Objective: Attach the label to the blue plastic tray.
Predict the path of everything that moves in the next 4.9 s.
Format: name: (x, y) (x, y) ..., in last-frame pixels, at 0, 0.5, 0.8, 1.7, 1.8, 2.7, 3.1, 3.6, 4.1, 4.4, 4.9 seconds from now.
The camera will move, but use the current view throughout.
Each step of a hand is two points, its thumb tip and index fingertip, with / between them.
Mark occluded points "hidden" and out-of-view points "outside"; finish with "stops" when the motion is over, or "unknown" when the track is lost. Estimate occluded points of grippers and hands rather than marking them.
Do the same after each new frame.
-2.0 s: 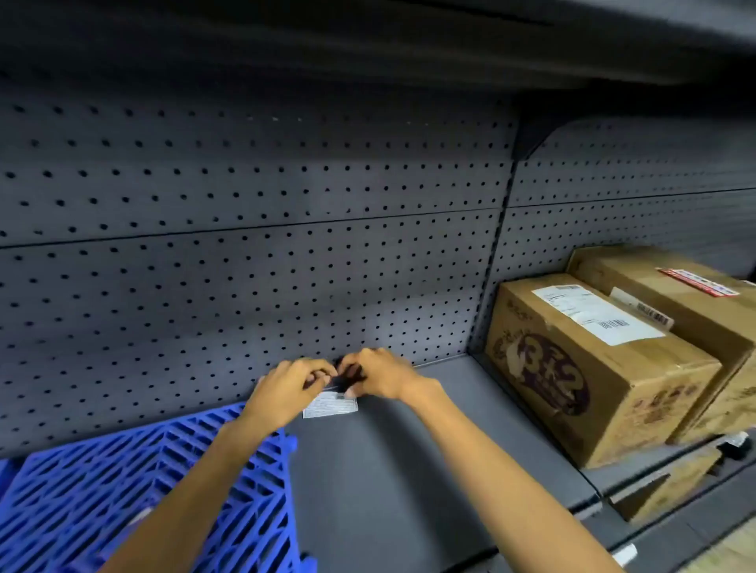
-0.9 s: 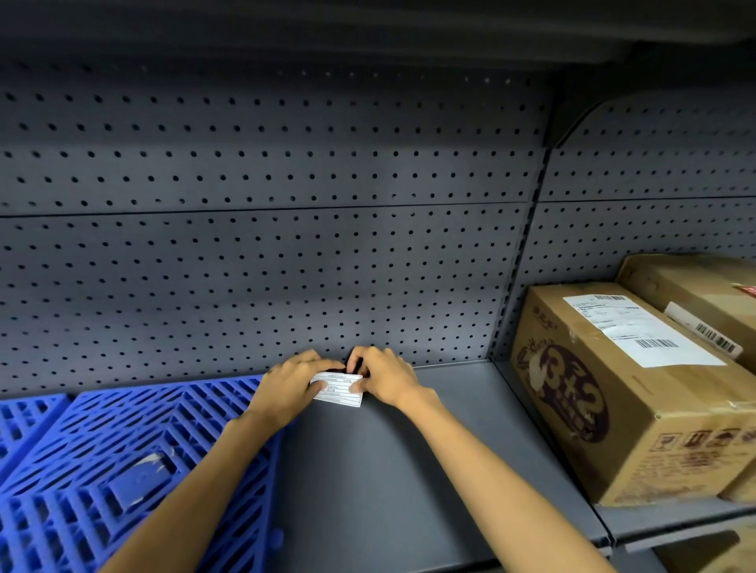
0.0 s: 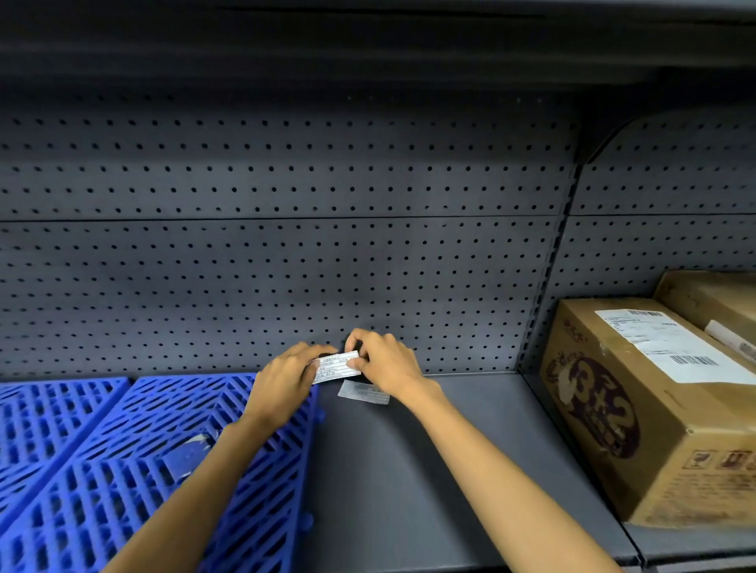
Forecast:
white paper label: (337, 367) (245, 377) (146, 404) outside outside outside stops
left hand: (313, 358)/(333, 347) (214, 370)/(232, 362) (116, 395)/(137, 388) outside outside outside outside (191, 384)/(167, 404) (328, 364)/(319, 374) (357, 379)/(365, 374) (355, 386)/(369, 372)
right hand: (350, 361)/(350, 354) (260, 370)/(262, 362) (173, 392)/(176, 382) outside outside outside outside/(27, 469) (232, 385)/(241, 393) (375, 385)/(369, 377) (385, 398)/(385, 374) (394, 398)/(380, 377)

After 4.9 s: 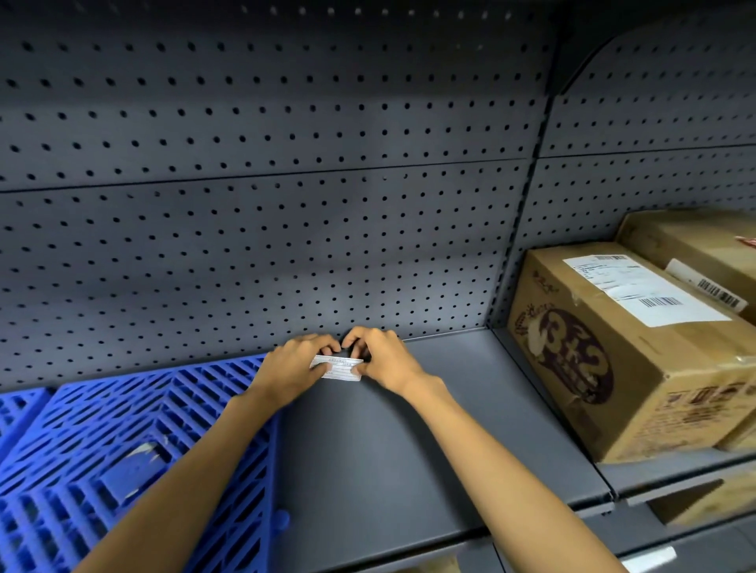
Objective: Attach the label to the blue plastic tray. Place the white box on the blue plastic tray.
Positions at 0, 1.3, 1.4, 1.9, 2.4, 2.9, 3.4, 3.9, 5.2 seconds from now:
white paper label: (338, 367) (205, 471) (175, 508) outside outside outside outside outside hidden
left hand: (323, 363)/(336, 346) (173, 448)/(197, 447) (134, 486)/(161, 481) outside/(85, 572) outside outside outside outside outside
right hand: (365, 371)/(349, 350) (263, 440)/(230, 432) (230, 477)/(197, 471) (162, 561)/(125, 555) (151, 565)/(125, 556) outside outside outside outside

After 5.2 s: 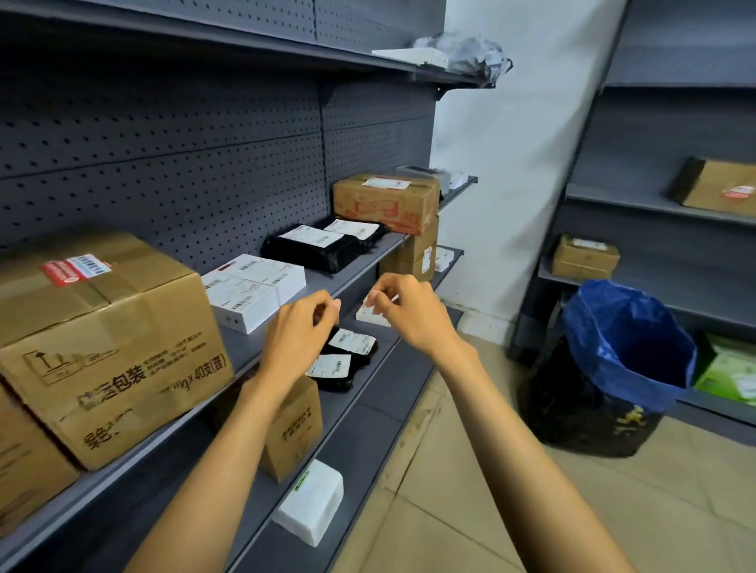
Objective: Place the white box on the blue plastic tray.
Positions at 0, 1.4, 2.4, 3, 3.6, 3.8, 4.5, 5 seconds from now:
white box with thin red stripe: (234, 300) (234, 300) (250, 286) (256, 280) (270, 249) (280, 233) (241, 301) outside
white box with red and grey patch: (272, 276) (272, 276) (271, 272) (279, 270) (291, 242) (303, 227) (290, 239) (145, 420)
left hand: (336, 296)/(331, 319) (271, 235)/(273, 251) (252, 286)/(218, 284) (241, 281)/(225, 279) (250, 264)/(242, 253) (259, 253)/(247, 240) (219, 357)/(198, 324) outside
right hand: (380, 290)/(371, 301) (303, 228)/(297, 233) (271, 276)/(262, 259) (280, 263)/(270, 255) (301, 238)/(287, 230) (312, 225)/(300, 214) (305, 240)/(287, 226) (187, 386)/(126, 380)

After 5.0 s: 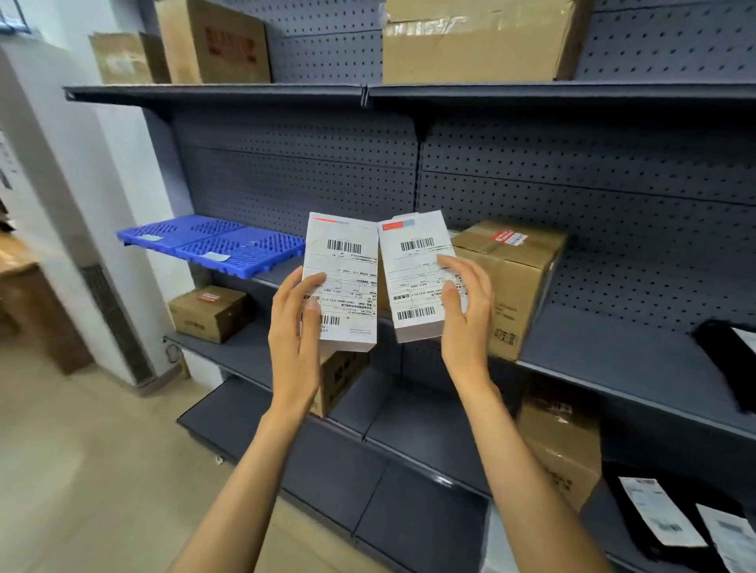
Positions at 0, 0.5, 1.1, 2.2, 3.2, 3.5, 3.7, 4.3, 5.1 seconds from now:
white box with thin red stripe: (341, 281) (229, 289) (174, 257) (192, 237) (277, 267) (275, 269) (276, 266) (294, 247) (294, 247)
white box with red and grey patch: (417, 275) (303, 277) (231, 239) (218, 231) (289, 247) (289, 249) (287, 247) stops
left hand: (309, 303)/(318, 281) (190, 305)/(197, 285) (137, 248)/(144, 233) (134, 212)/(142, 203) (221, 221)/(229, 216) (222, 216)/(228, 209) (221, 212)/(229, 206) (205, 216)/(215, 214) (204, 239)/(211, 240)
right hand: (443, 285)/(432, 263) (322, 276)/(313, 265) (243, 231)/(233, 228) (217, 214)/(213, 215) (286, 230)/(280, 228) (287, 231)/(283, 226) (286, 229)/(282, 223) (257, 222)/(249, 221) (242, 253)/(234, 250)

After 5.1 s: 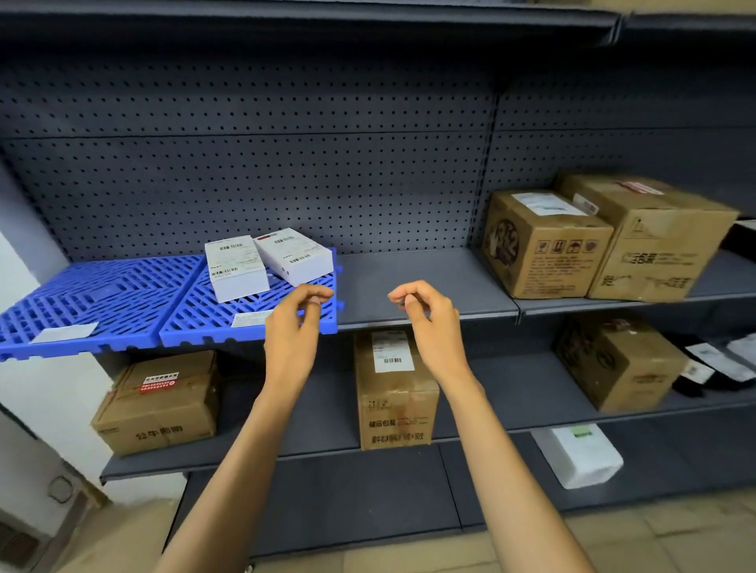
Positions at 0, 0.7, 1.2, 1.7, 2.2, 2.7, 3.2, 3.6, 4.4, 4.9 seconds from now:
left hand: (311, 298)/(330, 296) (569, 310)/(600, 311) (747, 366)/outside outside outside outside outside outside outside outside
right hand: (411, 298)/(392, 298) (673, 346)/(652, 340) outside outside outside outside outside outside outside outside

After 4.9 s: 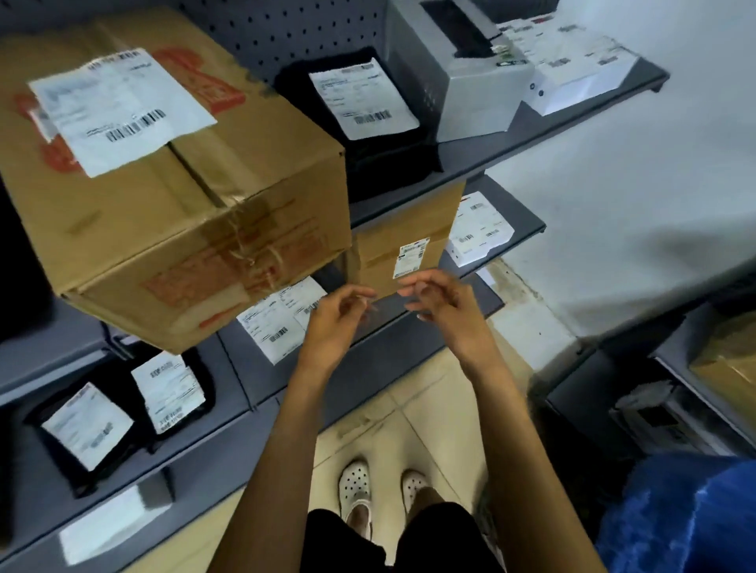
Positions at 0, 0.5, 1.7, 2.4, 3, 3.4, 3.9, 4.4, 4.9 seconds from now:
flat white box with shipping label: (270, 330) (270, 330) (279, 335) (301, 384) (246, 393) (193, 456) outside outside hidden
flat white box with shipping label: (304, 300) (304, 300) (312, 308) (337, 351) (299, 341) (252, 372) (137, 472) outside hidden
left hand: (354, 302)/(371, 299) (321, 316)/(337, 303) (292, 354)/(263, 340) (283, 390)/(276, 388) (218, 419)/(205, 409) (153, 514)/(138, 496) outside unknown
right hand: (419, 285)/(401, 287) (358, 296)/(344, 302) (327, 322)/(325, 303) (358, 339)/(352, 337) (328, 325)/(315, 320) (291, 357)/(273, 350) (182, 448)/(157, 442) outside unknown

